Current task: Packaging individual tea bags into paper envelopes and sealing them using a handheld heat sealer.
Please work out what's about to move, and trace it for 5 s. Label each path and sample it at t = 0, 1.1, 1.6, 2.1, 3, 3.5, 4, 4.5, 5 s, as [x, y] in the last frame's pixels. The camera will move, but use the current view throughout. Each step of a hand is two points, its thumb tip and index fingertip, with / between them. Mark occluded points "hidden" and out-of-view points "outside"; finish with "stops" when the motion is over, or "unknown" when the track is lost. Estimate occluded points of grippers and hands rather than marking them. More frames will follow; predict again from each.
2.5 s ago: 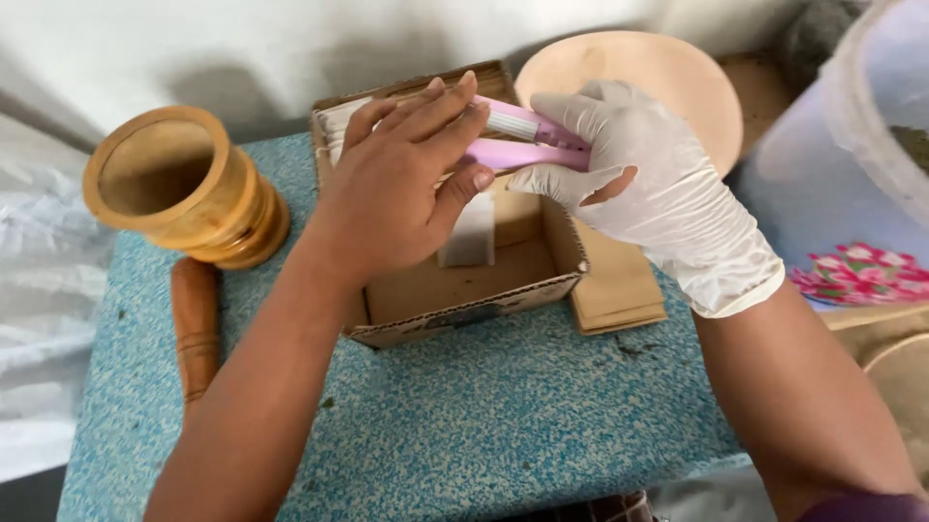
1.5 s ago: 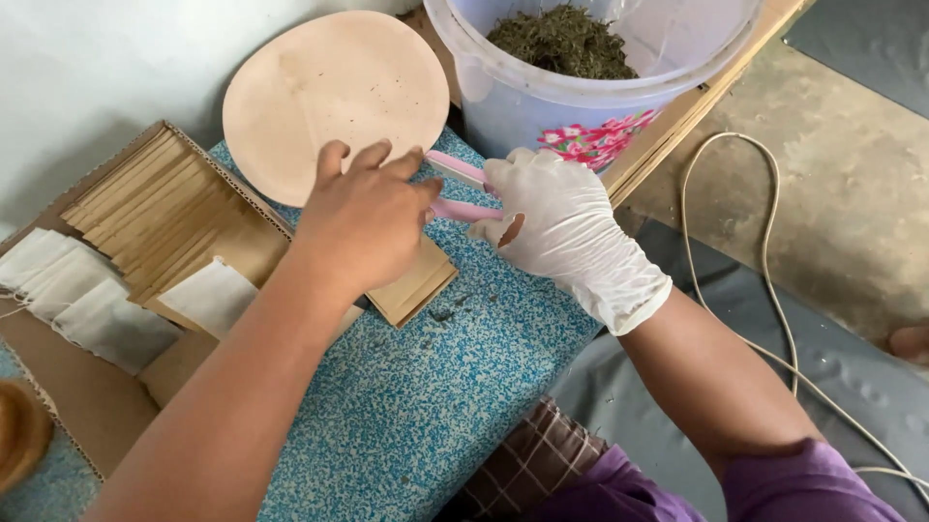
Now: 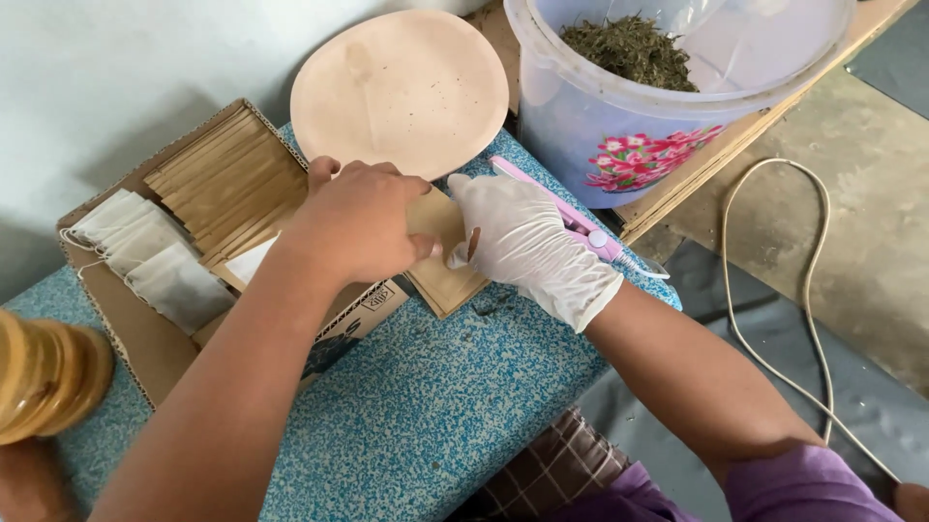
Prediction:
brown paper envelope: [440, 249] [446, 237] [388, 153] [178, 203] [161, 256] [158, 254] [149, 235] [134, 247] [150, 248]
left hand: [430, 243]/[427, 190] [431, 261]/[441, 143] [415, 226]/[335, 79] [257, 284]/[55, 163] [183, 287]/[124, 224] [218, 292]/[80, 215] [190, 298]/[60, 209] [201, 299]/[78, 212] [181, 284]/[148, 230]
right hand: [459, 251]/[455, 197] [464, 191]/[440, 148] [386, 104]/[382, 52] [169, 174]/[145, 107] [134, 243]/[118, 203] [169, 260]/[120, 226] [151, 228]/[117, 194] [141, 250]/[120, 208] [159, 252]/[141, 212]

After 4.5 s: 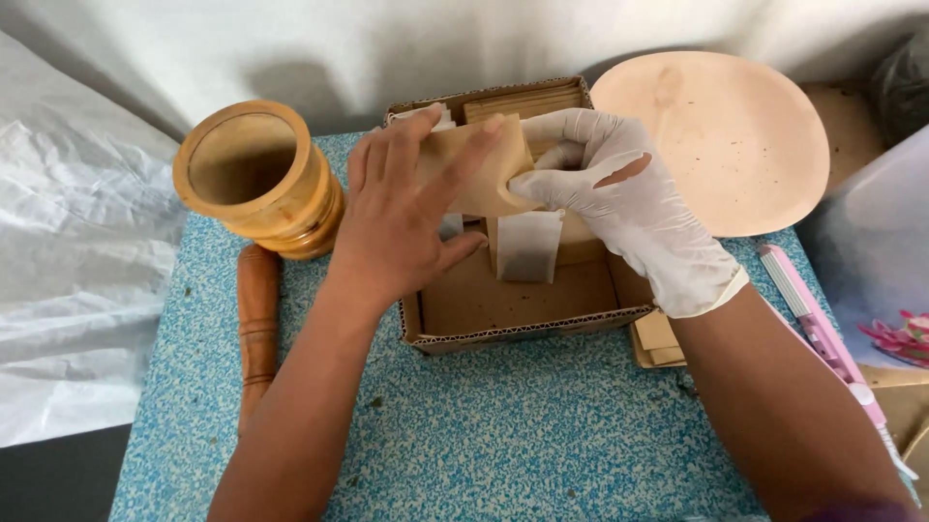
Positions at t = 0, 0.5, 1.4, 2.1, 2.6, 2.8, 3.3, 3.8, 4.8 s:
brown paper envelope: [476, 170] [483, 177] [496, 188] [502, 199] [483, 194] [486, 194] [497, 205] stops
left hand: [480, 235]/[489, 129] [477, 215]/[516, 168] [494, 238]/[503, 145] [507, 240]/[518, 170] [466, 241]/[492, 162] [475, 240]/[500, 162] [489, 247]/[517, 171] [495, 255]/[515, 160] [505, 250]/[489, 138]
right hand: [514, 185]/[505, 138] [511, 190]/[511, 149] [529, 178]/[502, 140] [524, 187]/[509, 145] [548, 168]/[540, 106] [532, 179]/[525, 113] [529, 189]/[512, 135] [539, 189]/[517, 125] [537, 189]/[519, 125]

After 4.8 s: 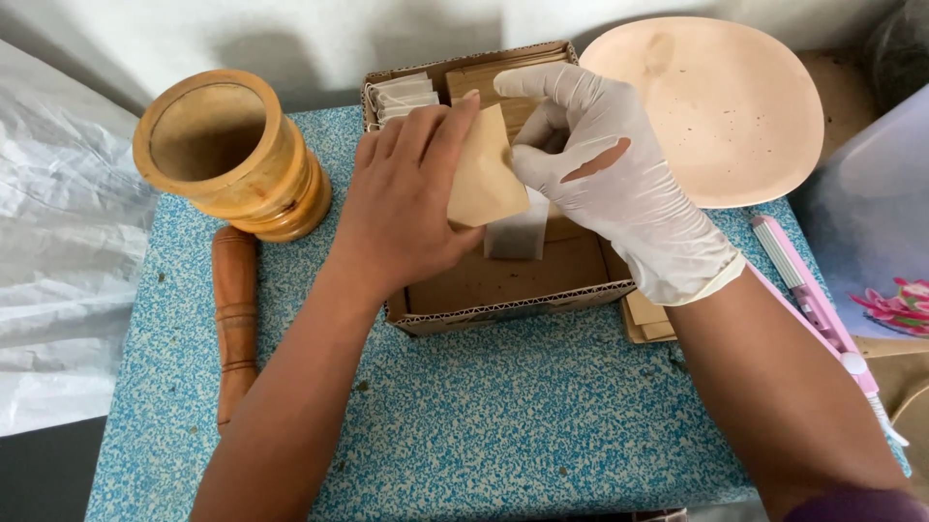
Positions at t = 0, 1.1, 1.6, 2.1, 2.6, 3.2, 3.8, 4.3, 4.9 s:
left hand: [491, 223]/[469, 101] [459, 220]/[456, 105] [469, 227]/[468, 115] [484, 233]/[462, 116] [501, 217]/[468, 100] [509, 208]/[444, 80] [507, 210]/[459, 100] [510, 208]/[496, 109] [514, 216]/[449, 89]
right hand: [521, 154]/[500, 85] [551, 172]/[499, 148] [548, 164]/[515, 152] [534, 142]/[528, 146] [505, 151]/[508, 121] [511, 132]/[491, 121] [522, 158]/[481, 125] [531, 160]/[521, 169] [513, 169]/[476, 143]

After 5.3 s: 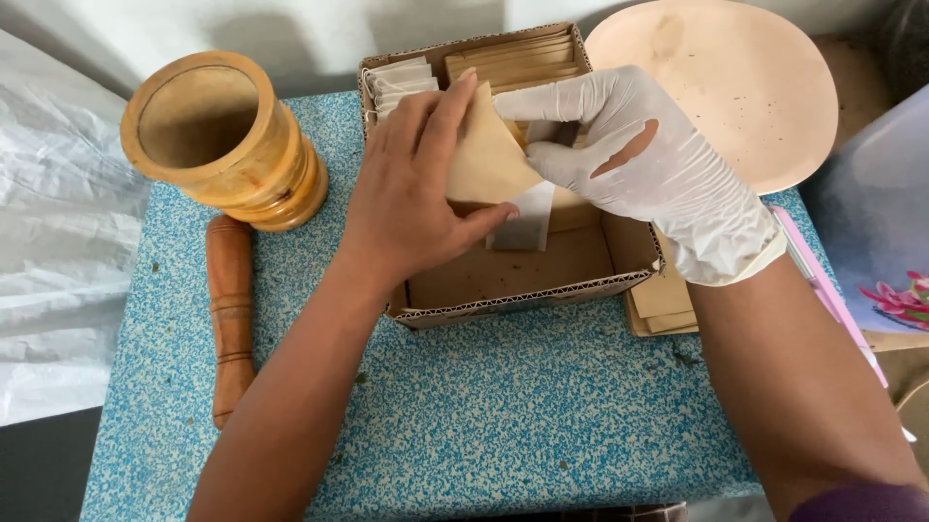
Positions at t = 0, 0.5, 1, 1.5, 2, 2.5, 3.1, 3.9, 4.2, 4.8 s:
white tea bag: [523, 218] [523, 218] [523, 218] [523, 218] [523, 218] [519, 220] [521, 218] [508, 92] [516, 70] [512, 90]
left hand: [514, 214]/[469, 82] [499, 208]/[457, 72] [514, 216]/[469, 82] [523, 213]/[494, 112] [515, 219]/[481, 127] [521, 229]/[462, 91] [518, 230]/[462, 96] [515, 221]/[451, 88] [515, 220]/[450, 83] [516, 226]/[449, 80]
right hand: [542, 148]/[476, 116] [550, 129]/[500, 113] [519, 159]/[457, 117] [503, 132]/[491, 121] [525, 183]/[542, 161] [533, 173]/[550, 162] [548, 171]/[550, 172] [575, 95]/[534, 80] [536, 83]/[562, 31] [533, 108]/[547, 47]

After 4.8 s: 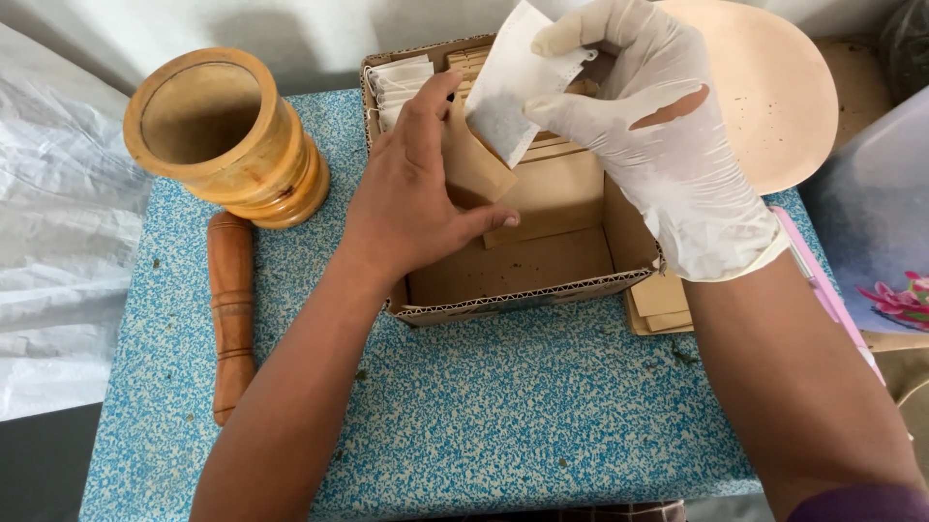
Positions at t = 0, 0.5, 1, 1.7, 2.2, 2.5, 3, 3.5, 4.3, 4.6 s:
white tea bag: [518, 83] [508, 87] [500, 92] [490, 100] [486, 102] [484, 105] [484, 105] [484, 106] [495, 126] [493, 132]
left hand: [518, 224]/[452, 77] [524, 228]/[455, 81] [522, 226]/[454, 80] [519, 220]/[448, 76] [522, 217]/[445, 75] [525, 218]/[445, 74] [525, 214]/[442, 73] [524, 215]/[441, 75] [516, 227]/[465, 86] [492, 192]/[467, 102]
right hand: [536, 105]/[550, 45] [513, 122]/[537, 57] [502, 145]/[523, 72] [520, 118]/[491, 79] [523, 103]/[505, 84] [524, 116]/[500, 95] [526, 111]/[504, 97] [515, 124]/[503, 99] [498, 158]/[477, 52] [502, 146]/[499, 41]

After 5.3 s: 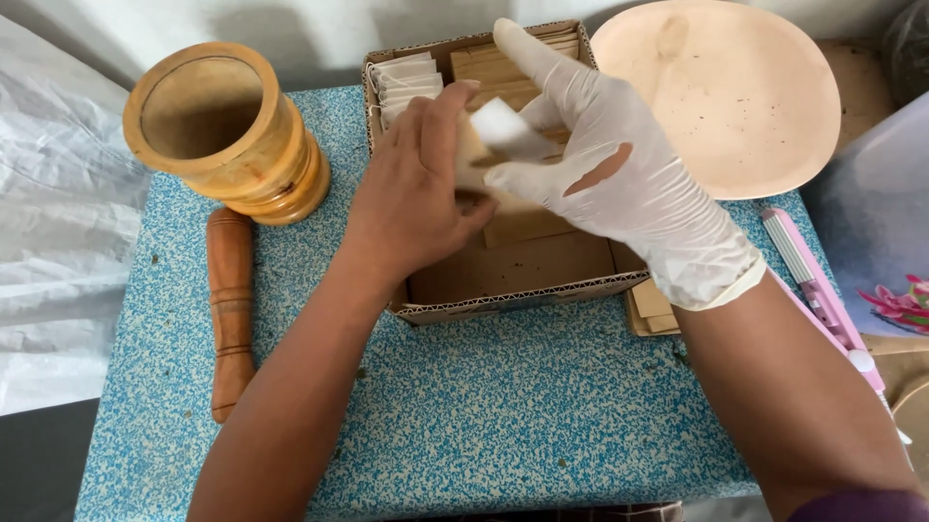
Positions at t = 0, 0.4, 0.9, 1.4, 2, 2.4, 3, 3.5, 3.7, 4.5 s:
brown paper envelope: [473, 154] [477, 143] [480, 142] [481, 137] [490, 134] [481, 127] [477, 129] [475, 128] [474, 126] [474, 139]
white tea bag: [502, 126] [514, 96] [517, 121] [517, 117] [514, 99] [512, 87] hidden hidden hidden hidden
left hand: [494, 198]/[465, 89] [494, 191]/[450, 78] [499, 200]/[470, 90] [501, 196]/[467, 89] [507, 189]/[464, 89] [505, 190]/[438, 88] [507, 199]/[442, 88] [507, 200]/[439, 90] [508, 201]/[440, 88] [524, 199]/[428, 78]
right hand: [493, 175]/[509, 30] [507, 127]/[532, 2] [500, 154]/[508, 23] [502, 171]/[519, 12] [506, 168]/[505, 29] [506, 148]/outside [506, 130]/outside [512, 120]/outside [502, 143]/[511, 11] [517, 115]/[534, 13]

